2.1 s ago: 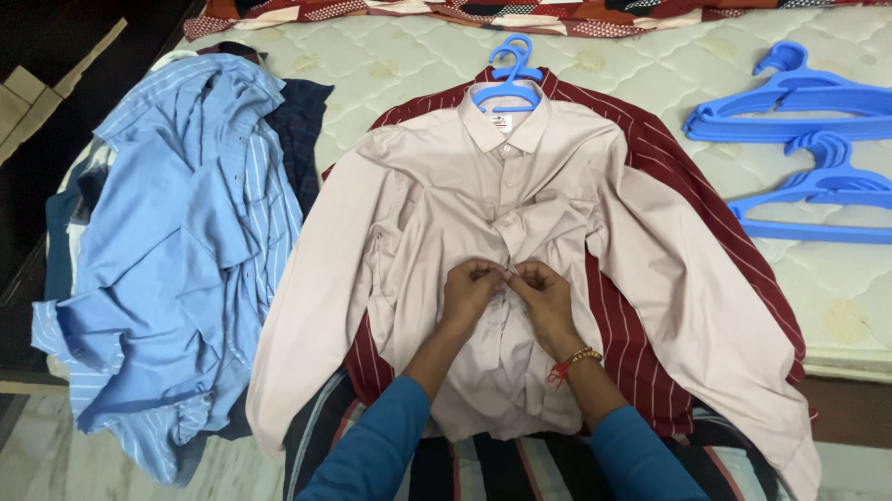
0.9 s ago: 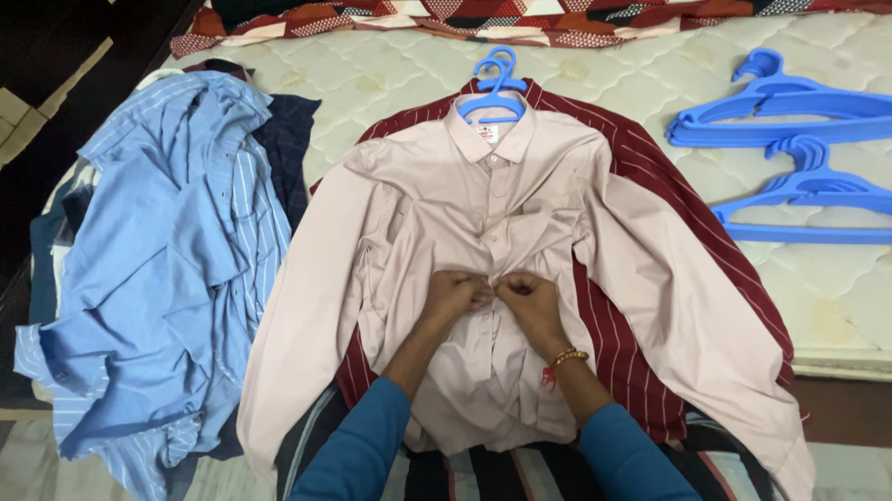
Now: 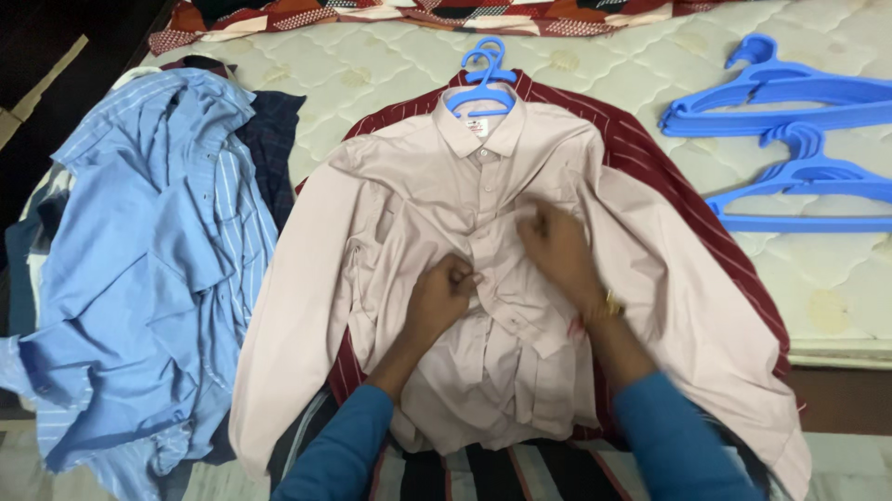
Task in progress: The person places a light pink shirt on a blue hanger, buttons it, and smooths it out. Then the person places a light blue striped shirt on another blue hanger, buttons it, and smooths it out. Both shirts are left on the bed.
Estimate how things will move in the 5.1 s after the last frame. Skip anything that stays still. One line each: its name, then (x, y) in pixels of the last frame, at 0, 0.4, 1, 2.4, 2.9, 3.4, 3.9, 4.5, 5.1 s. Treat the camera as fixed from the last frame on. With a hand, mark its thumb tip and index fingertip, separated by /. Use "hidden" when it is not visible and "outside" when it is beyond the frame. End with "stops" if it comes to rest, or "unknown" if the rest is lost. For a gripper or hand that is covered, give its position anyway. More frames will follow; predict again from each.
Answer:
left hand: (478, 274)/(468, 272) (449, 266)/(447, 247) (416, 230)/(422, 218) (490, 227)/(487, 225) (492, 226)/(495, 227) (489, 233)/(490, 234) (488, 237)/(491, 239) (488, 238)/(488, 247) (476, 246)/(465, 232)
right hand: (521, 223)/(525, 198) (521, 186)/(525, 174) (554, 216)/(555, 203) (519, 233)/(518, 231) (503, 228)/(503, 231) (505, 240)/(500, 233) (510, 238)/(499, 236) (493, 248)/(493, 245) (507, 251)/(505, 240)

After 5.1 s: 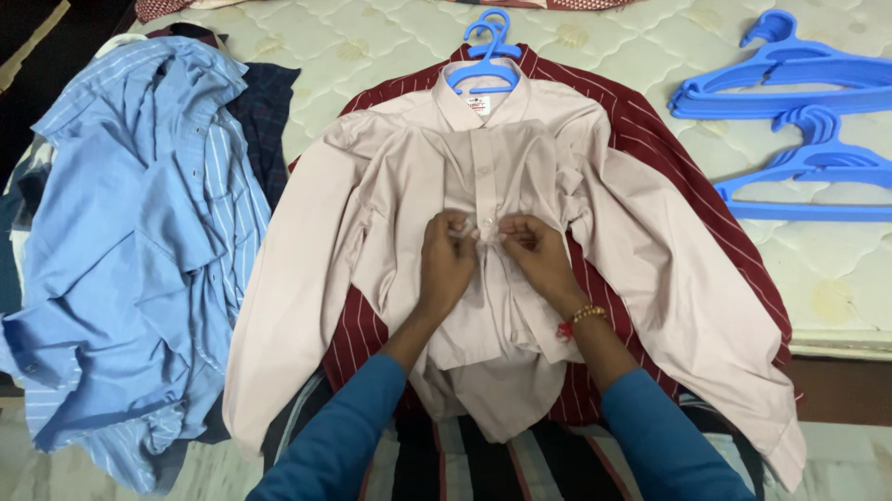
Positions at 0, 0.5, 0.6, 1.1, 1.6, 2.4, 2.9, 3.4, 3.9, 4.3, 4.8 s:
light pink shirt: (488, 245) (487, 247) (485, 248) (488, 250) (489, 249) (486, 255) (481, 257) (498, 267) (496, 254) stops
left hand: (474, 232)/(463, 218) (452, 276)/(457, 259) (440, 277)/(448, 256) (485, 279)/(474, 267) (471, 282)/(466, 270) (451, 331)/(456, 312) (352, 294)/(359, 279) (304, 364)/(302, 368) (373, 155)/(375, 123) (391, 162)/(381, 112) (386, 166)/(380, 130)
right hand: (505, 238)/(503, 226) (521, 267)/(528, 268) (525, 263)/(531, 266) (510, 271)/(512, 272) (510, 276)/(509, 272) (541, 321)/(533, 314) (591, 294)/(597, 282) (677, 414)/(668, 373) (583, 148)/(589, 125) (565, 152)/(570, 96) (588, 154)/(598, 118)

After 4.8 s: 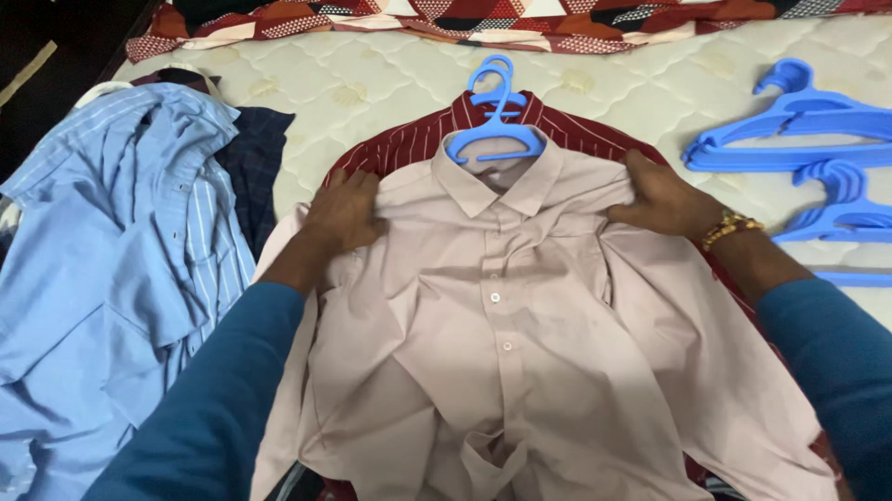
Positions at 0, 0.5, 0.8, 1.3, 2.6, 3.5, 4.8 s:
light pink shirt: (505, 327) (501, 322) (495, 303) (500, 275) (501, 315) (502, 324) (516, 321)
blue plastic hanger: (495, 128) (495, 86) (490, 74) (478, 84) (483, 114) stops
left hand: (378, 225)/(372, 184) (356, 208)/(352, 202) (360, 175)/(359, 172) (381, 157)/(355, 147) (402, 434)/(377, 396) (335, 413)/(312, 385) (358, 305)/(337, 267)
right hand: (607, 215)/(618, 174) (656, 179)/(654, 164) (616, 152)/(622, 125) (602, 129)/(617, 113) (627, 376)/(641, 350) (679, 431)/(687, 395) (609, 313)/(638, 272)

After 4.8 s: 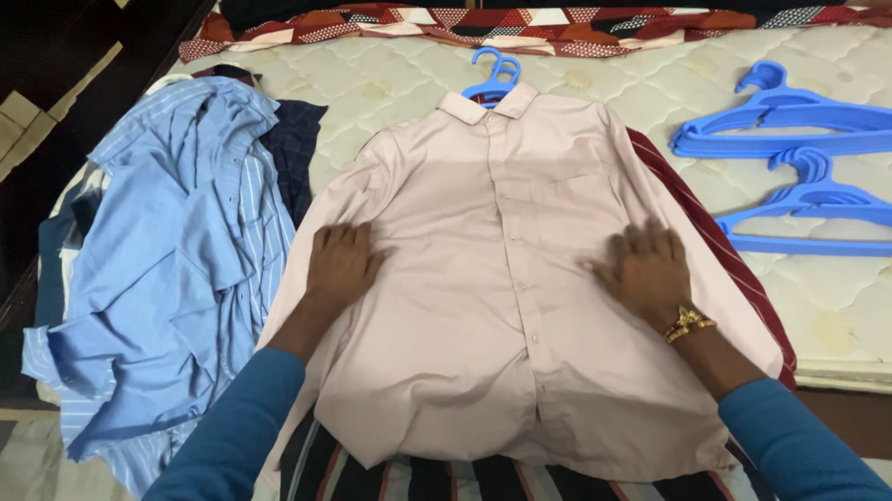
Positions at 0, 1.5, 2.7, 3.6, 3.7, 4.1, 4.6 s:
light pink shirt: (516, 278) (537, 287) stops
light blue striped shirt: (167, 271) (167, 271) (167, 271) (247, 267) (252, 273) (263, 281) (277, 299)
left hand: (382, 258)/(366, 228) (433, 167)/(415, 143) (250, 260)/(217, 222) (274, 333)/(284, 317) (283, 351)/(294, 337) (242, 252)/(201, 210) (222, 228)/(209, 230)
right hand: (595, 271)/(620, 238) (563, 166)/(591, 124) (430, 246)/(448, 199) (289, 243)/(322, 227) (294, 238)/(331, 218) (302, 258)/(310, 237) (289, 285)/(317, 277)

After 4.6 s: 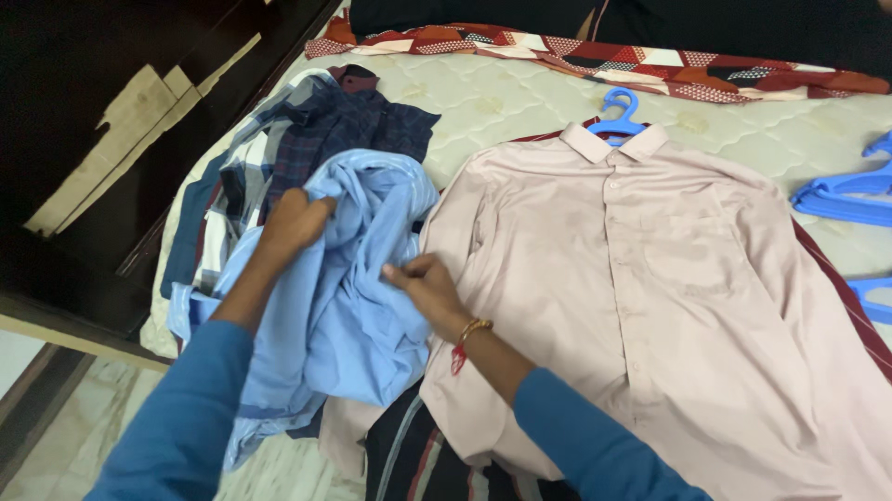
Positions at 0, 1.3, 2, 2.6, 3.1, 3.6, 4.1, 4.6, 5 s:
light blue striped shirt: (334, 285) (366, 324) (435, 331) (464, 358) (428, 349) (388, 332) (528, 293) (655, 331) (632, 359)
left hand: (331, 207)/(313, 207) (495, 180)/(504, 198) (498, 199)/(483, 171) (408, 377)/(406, 351) (356, 317)/(325, 333) (304, 290)/(260, 301) (451, 234)/(469, 239) (519, 235)/(503, 231) (621, 253)/(604, 251)
right hand: (385, 270)/(405, 267) (457, 292)/(430, 265) (538, 265)/(503, 262) (527, 290)/(499, 285) (508, 284)/(480, 280) (491, 291)/(466, 285) (594, 241)/(570, 231) (685, 239)/(683, 224) (656, 297)/(646, 273)

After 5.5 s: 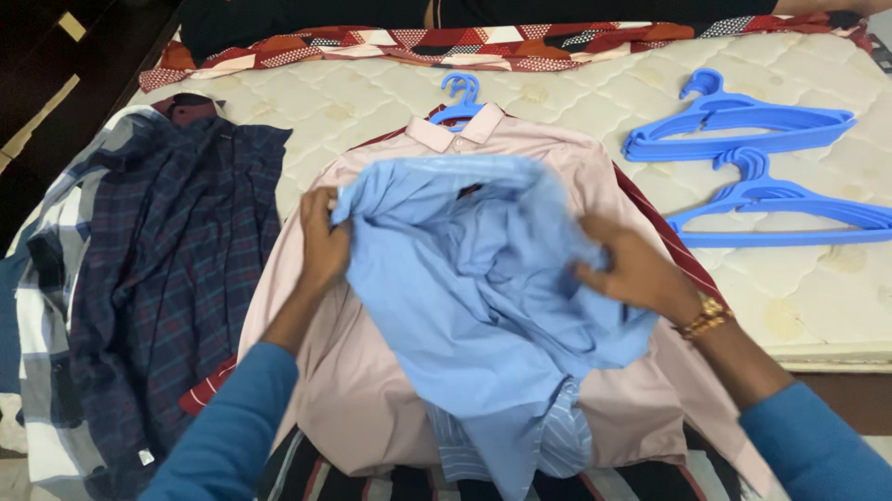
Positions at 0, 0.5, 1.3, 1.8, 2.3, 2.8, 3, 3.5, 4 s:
light blue striped shirt: (488, 292) (492, 329) (494, 337) (479, 258) (479, 292) (479, 293) (477, 283) stops
blue plastic hanger: (760, 202) (760, 202) (760, 202) (760, 202) (760, 202) (760, 202) (760, 202) (760, 202) (775, 211)
left hand: (346, 223)/(344, 203) (414, 233)/(419, 185) (338, 242)/(350, 267) (377, 101)/(340, 118) (395, 172)/(372, 153) (435, 218)/(425, 180) (476, 226)/(471, 184) (613, 228)/(617, 186) (653, 256)/(647, 214)
right hand: (573, 271)/(576, 223) (527, 261)/(542, 247) (604, 269)/(587, 278) (552, 79)/(565, 91) (528, 167)/(548, 140) (549, 274)/(547, 250) (618, 235)/(616, 219) (728, 235)/(724, 226) (723, 245)/(715, 235)

